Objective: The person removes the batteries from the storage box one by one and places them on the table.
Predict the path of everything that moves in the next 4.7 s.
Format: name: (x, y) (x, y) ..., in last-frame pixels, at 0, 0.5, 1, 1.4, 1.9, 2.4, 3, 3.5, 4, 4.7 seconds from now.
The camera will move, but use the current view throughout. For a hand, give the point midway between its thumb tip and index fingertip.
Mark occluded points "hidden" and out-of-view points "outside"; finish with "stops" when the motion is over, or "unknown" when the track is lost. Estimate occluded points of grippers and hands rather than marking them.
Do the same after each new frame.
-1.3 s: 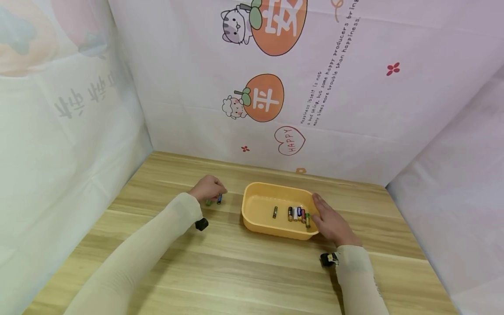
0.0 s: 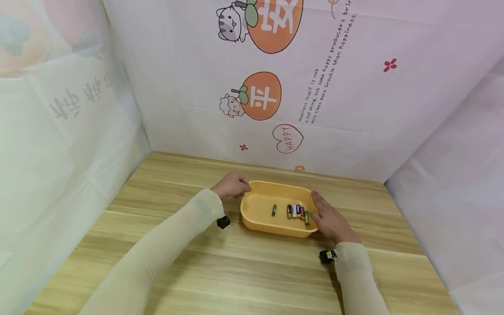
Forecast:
left hand: (256, 190) (265, 192) (271, 195) (274, 198) (277, 203) (272, 207) (275, 208) (276, 211) (276, 215) (282, 214)

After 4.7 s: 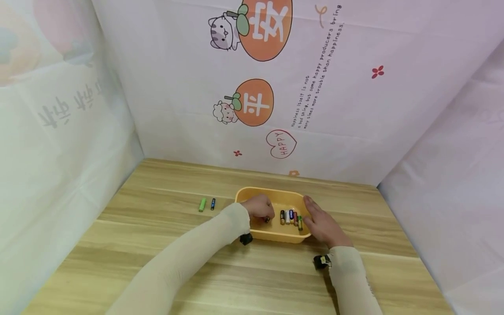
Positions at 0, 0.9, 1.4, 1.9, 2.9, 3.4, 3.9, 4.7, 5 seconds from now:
slim black and green battery: (267, 219) (264, 209) (258, 205) (252, 201) (231, 197) (226, 198) (221, 200) (199, 197) (198, 200)
left hand: (276, 218) (273, 207) (266, 203) (261, 198) (239, 194) (233, 195) (228, 197) (207, 194) (205, 196)

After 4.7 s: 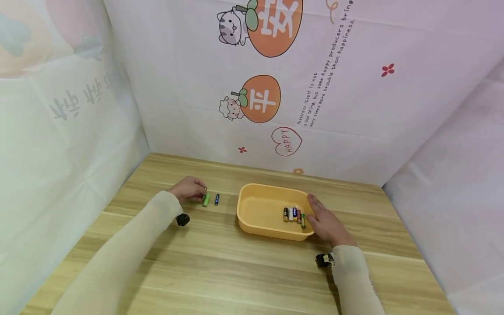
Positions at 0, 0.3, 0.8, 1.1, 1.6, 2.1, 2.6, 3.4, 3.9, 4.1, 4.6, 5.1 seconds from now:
left hand: (212, 191) (210, 192) (210, 194) (210, 195) (210, 195) (213, 194) (215, 195) (214, 194) (216, 189) (222, 184) (235, 183) (246, 185)

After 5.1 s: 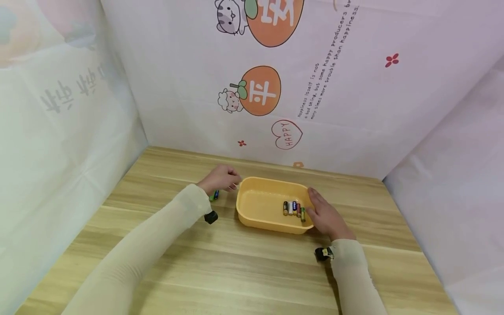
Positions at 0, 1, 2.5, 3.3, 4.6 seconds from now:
left hand: (246, 180) (262, 188) (277, 203) (280, 206) (285, 209)

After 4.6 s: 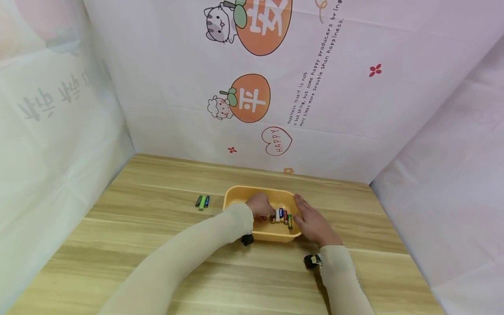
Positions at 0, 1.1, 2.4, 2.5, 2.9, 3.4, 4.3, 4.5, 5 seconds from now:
black and copper battery: (273, 217) (266, 220) (255, 208) (253, 207) (246, 205) (231, 200) (201, 194) (196, 192) (186, 195)
left hand: (275, 215) (271, 219) (262, 208) (260, 207) (253, 204) (239, 199) (208, 192) (202, 190) (193, 194)

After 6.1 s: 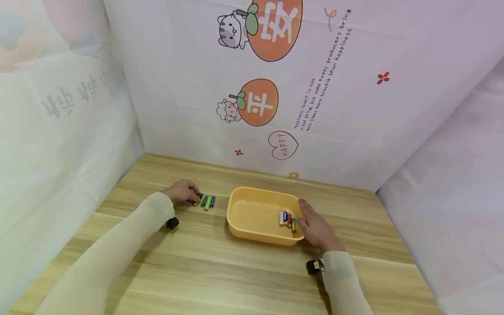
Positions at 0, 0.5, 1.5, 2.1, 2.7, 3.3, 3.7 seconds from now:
left hand: (205, 197) (207, 197) (210, 188) (237, 188) (250, 195) (254, 199) (256, 201)

